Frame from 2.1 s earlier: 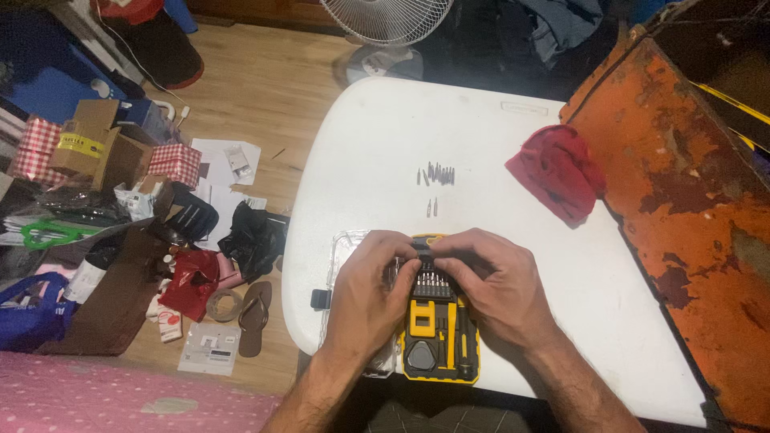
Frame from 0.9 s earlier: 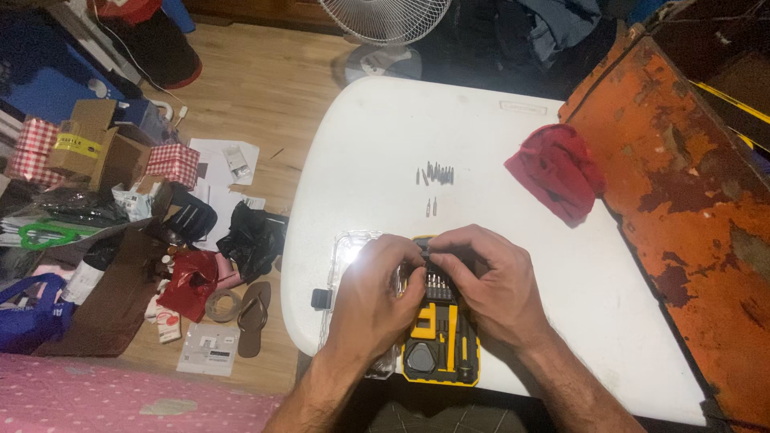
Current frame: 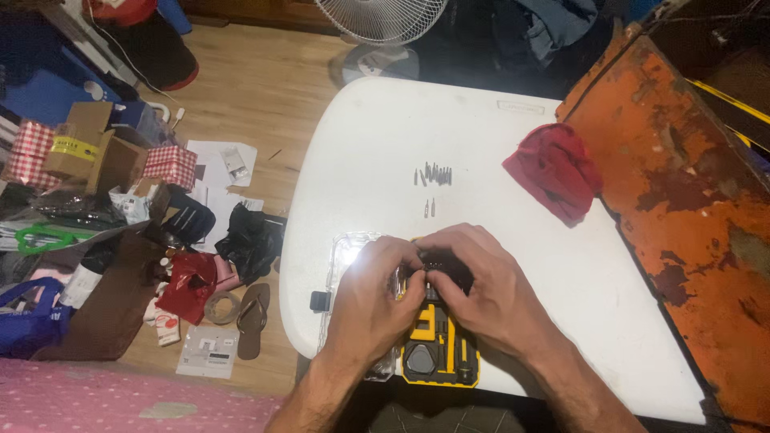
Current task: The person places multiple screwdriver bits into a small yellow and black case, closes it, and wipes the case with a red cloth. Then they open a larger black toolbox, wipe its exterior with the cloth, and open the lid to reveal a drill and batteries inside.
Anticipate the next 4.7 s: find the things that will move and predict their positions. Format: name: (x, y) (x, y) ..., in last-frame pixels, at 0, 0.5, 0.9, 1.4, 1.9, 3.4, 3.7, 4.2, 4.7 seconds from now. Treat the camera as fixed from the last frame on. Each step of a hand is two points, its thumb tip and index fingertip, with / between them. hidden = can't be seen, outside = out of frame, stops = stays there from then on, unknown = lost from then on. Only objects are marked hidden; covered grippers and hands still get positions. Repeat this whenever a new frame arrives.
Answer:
small metal screwdriver bit: (433, 207) (433, 207) (433, 207) (433, 207) (433, 207) hidden (420, 257) (418, 261) hidden
right hand: (431, 278)/(423, 248) (446, 277)/(437, 261) (448, 279)/(434, 264) (440, 273)/(435, 255) (428, 268)/(431, 264) (443, 232)/(446, 228) (427, 262)/(429, 253) (428, 263)/(431, 258) (425, 266)/(430, 249)

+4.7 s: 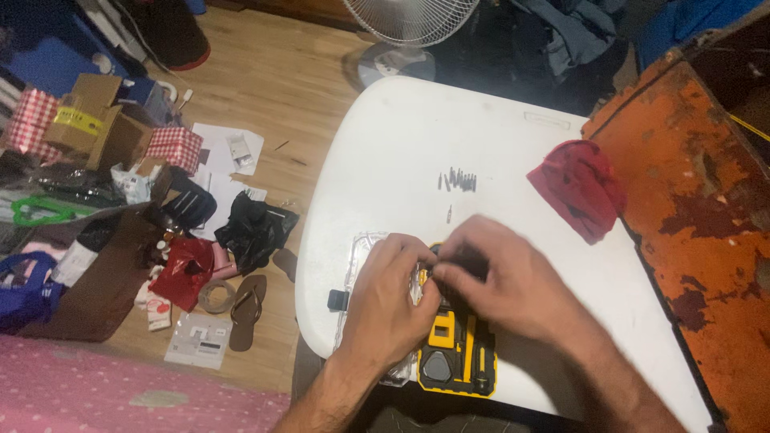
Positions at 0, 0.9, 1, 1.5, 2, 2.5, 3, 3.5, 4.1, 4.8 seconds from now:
small metal screwdriver bit: (449, 214) hidden hidden hidden hidden (475, 250) hidden hidden hidden hidden
left hand: (429, 284)/(428, 261) (433, 276)/(434, 255) (434, 275)/(435, 252) (431, 276)/(431, 254) (429, 272)/(429, 251) (428, 271)/(428, 252) (427, 274)/(425, 253) (418, 269)/(425, 247) stops
right hand: (444, 273)/(448, 256) (448, 210)/(453, 204) (447, 211)/(457, 206) (445, 215)/(455, 213) (475, 223)/(474, 228) (490, 255)/(480, 250) (445, 263)/(449, 242) (437, 270)/(436, 250) (434, 272)/(431, 241) (468, 187)/(471, 174)

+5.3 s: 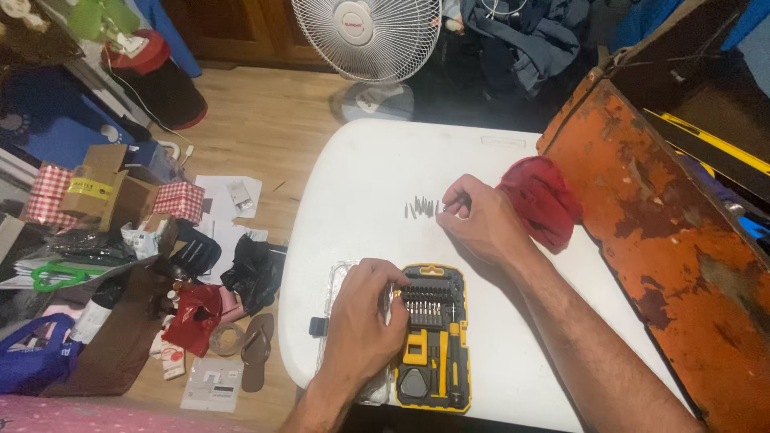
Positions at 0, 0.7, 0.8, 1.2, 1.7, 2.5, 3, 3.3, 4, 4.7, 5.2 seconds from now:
small metal screwdriver bit: (443, 209) (452, 289) (452, 289) hidden hidden hidden hidden hidden hidden hidden hidden
small metal screwdriver bit: (438, 209) (438, 209) (438, 209) (438, 209) (438, 209) (442, 213) (455, 278) (452, 280) hidden hidden hidden
right hand: (444, 220)/(452, 207) (466, 292)/(461, 282) (464, 293)/(461, 283) (456, 303)/(453, 286) (447, 228)/(451, 206) (439, 220)/(450, 208) (466, 280)/(462, 277) (461, 282)/(458, 281) (452, 291)/(455, 292) (437, 217)/(440, 201) (434, 219)/(445, 204)

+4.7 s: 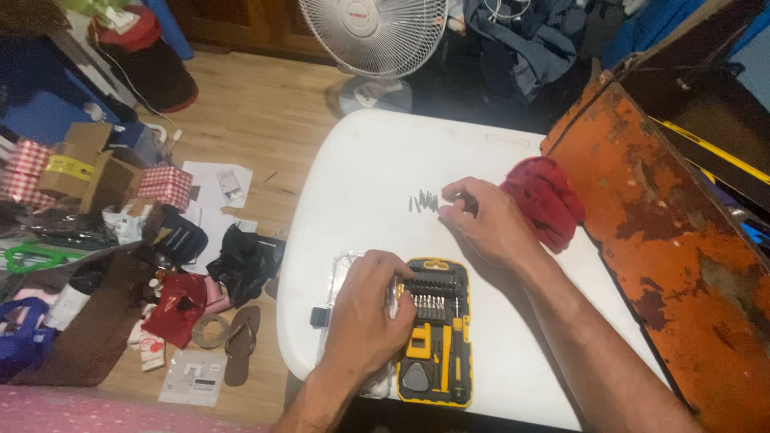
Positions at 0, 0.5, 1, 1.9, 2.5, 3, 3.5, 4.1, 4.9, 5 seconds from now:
small metal screwdriver bit: (437, 202) (441, 202) (447, 232) hidden hidden hidden hidden hidden hidden hidden
small metal screwdriver bit: (433, 202) (433, 202) (433, 202) (433, 202) (433, 202) (433, 202) (434, 200) (446, 232) (442, 277) hidden
right hand: (443, 211)/(446, 196) (439, 213)/(450, 198) (451, 238)/(449, 230) (452, 290)/(448, 271) (452, 284)/(450, 284) (442, 208)/(442, 194) (435, 211)/(443, 196) (448, 236)/(453, 232) (453, 280)/(448, 269) (453, 287)/(449, 273)

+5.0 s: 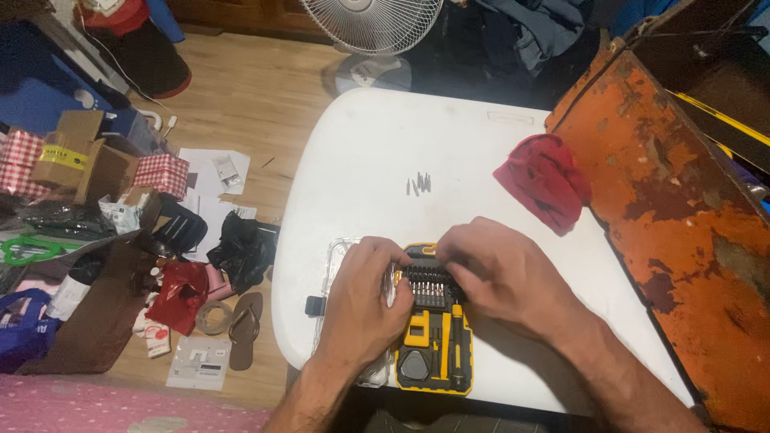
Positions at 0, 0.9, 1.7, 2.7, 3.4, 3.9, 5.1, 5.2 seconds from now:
small metal screwdriver bit: (428, 183) (428, 183) (426, 179) (433, 253) hidden hidden hidden hidden
small metal screwdriver bit: (425, 183) (425, 183) (425, 183) (425, 183) (425, 183) (423, 181) (428, 253) (429, 258)
right hand: (453, 271)/(449, 257) (444, 241)/(437, 235) (429, 189)/(434, 172) (444, 257)/(441, 251) (441, 271)/(440, 260) (426, 189)/(425, 168) (436, 255)/(433, 252) (437, 255)/(436, 252)

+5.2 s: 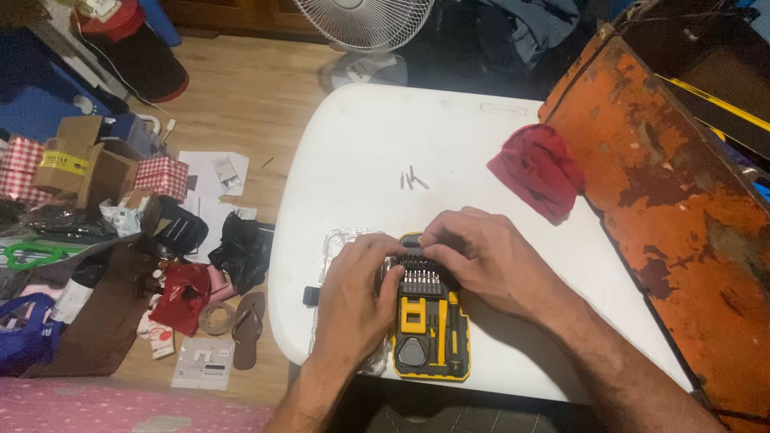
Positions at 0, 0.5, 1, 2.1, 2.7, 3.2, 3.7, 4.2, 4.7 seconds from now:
small metal screwdriver bit: (411, 173) (411, 173) (411, 173) (423, 206) (416, 246) hidden hidden hidden hidden
right hand: (431, 248)/(430, 245) (431, 256)/(433, 250) (429, 255)/(430, 258) (434, 212)/(425, 206) (428, 247)/(425, 243) (427, 263)/(423, 252) (421, 243)/(413, 243) (428, 182)/(433, 179) (437, 181)/(442, 179)

